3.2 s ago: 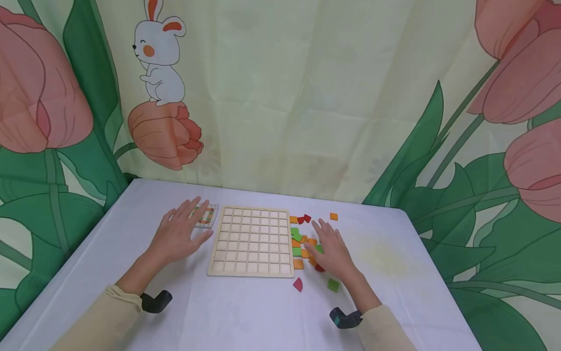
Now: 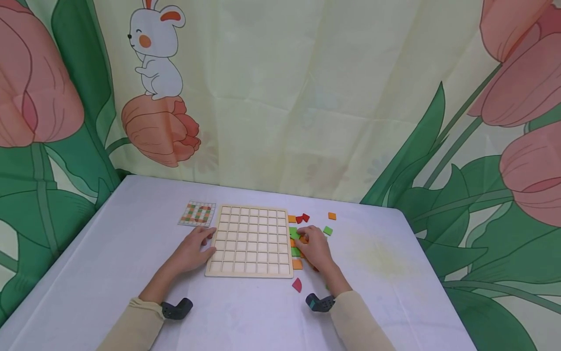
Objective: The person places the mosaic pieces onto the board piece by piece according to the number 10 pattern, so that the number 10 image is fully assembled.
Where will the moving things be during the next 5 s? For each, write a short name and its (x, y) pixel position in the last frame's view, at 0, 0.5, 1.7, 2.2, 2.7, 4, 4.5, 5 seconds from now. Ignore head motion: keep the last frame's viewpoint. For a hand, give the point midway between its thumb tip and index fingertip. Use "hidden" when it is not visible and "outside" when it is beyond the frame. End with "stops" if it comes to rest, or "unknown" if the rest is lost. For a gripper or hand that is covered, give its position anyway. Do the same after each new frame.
green square tile: (295, 236) (288, 233) (266, 227) (258, 225) (251, 224) (240, 221) (237, 220) (234, 219)
right hand: (298, 237) (291, 234) (268, 228) (260, 225) (254, 224) (242, 222) (239, 221) (237, 219)

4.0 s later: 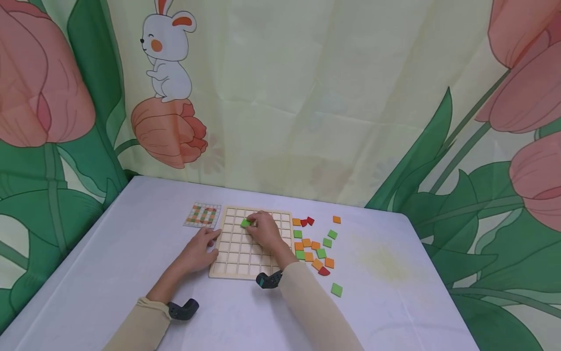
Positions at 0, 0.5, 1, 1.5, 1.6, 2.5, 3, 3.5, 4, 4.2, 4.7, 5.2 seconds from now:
right hand: (247, 224) (244, 223) (243, 221) (242, 219) (243, 219) (252, 219) (261, 221) (270, 223) (279, 226) (283, 227) (294, 229) (299, 232)

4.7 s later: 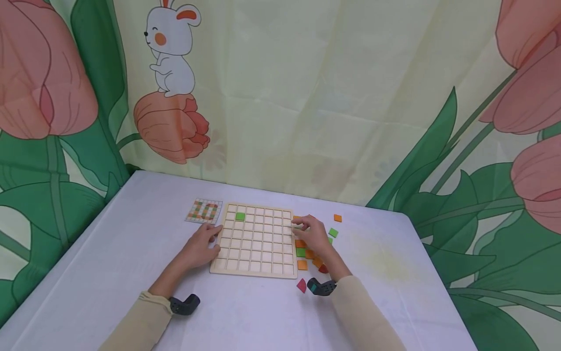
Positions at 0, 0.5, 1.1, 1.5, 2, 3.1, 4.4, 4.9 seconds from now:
orange square tile: (307, 240) (307, 240) (307, 240) (307, 240) (307, 240) (295, 234) (266, 226) (258, 225)
right hand: (295, 226) (300, 230) (303, 231) (308, 238) (308, 241) (296, 235) (266, 227) (258, 226)

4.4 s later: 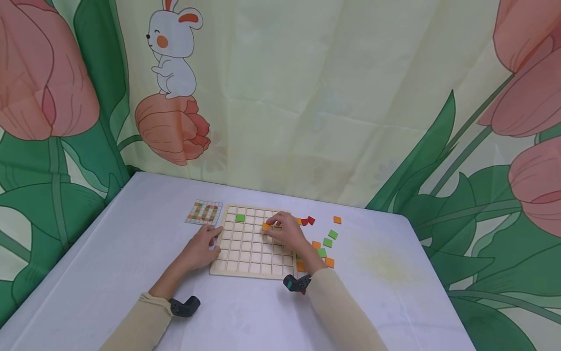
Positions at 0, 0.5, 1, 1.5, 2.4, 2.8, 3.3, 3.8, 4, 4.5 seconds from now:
orange square tile: (266, 227) (258, 226) (249, 223) (245, 222) (238, 219) (234, 217) stops
right hand: (266, 228) (258, 227) (250, 226) (246, 224) (240, 219) (236, 218) (232, 218) (232, 217) (234, 216) (242, 216)

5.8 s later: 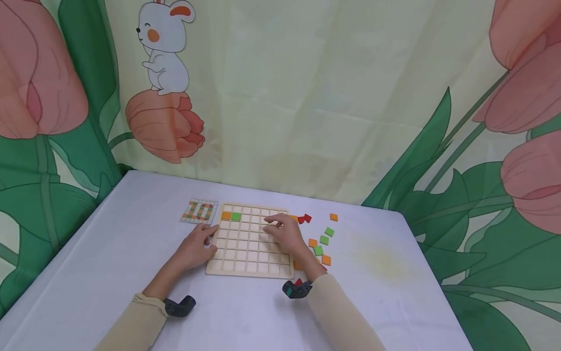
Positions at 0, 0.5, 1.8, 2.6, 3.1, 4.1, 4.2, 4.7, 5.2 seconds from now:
orange square tile: hidden hidden hidden (307, 254) (304, 251) (280, 240) (276, 239) (264, 237) (254, 234)
right hand: (267, 224) (278, 230) (304, 248) (308, 256) (305, 252) (281, 242) (278, 242) (266, 238) (255, 235)

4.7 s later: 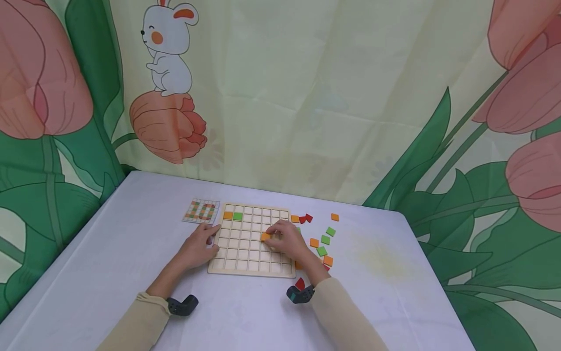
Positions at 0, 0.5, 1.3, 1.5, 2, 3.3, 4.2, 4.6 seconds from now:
orange square tile: (266, 237) (256, 234) (245, 230) (243, 229) (238, 227) stops
right hand: (267, 238) (257, 234) (247, 231) (244, 230) (240, 228) (241, 225) (268, 227) (284, 228)

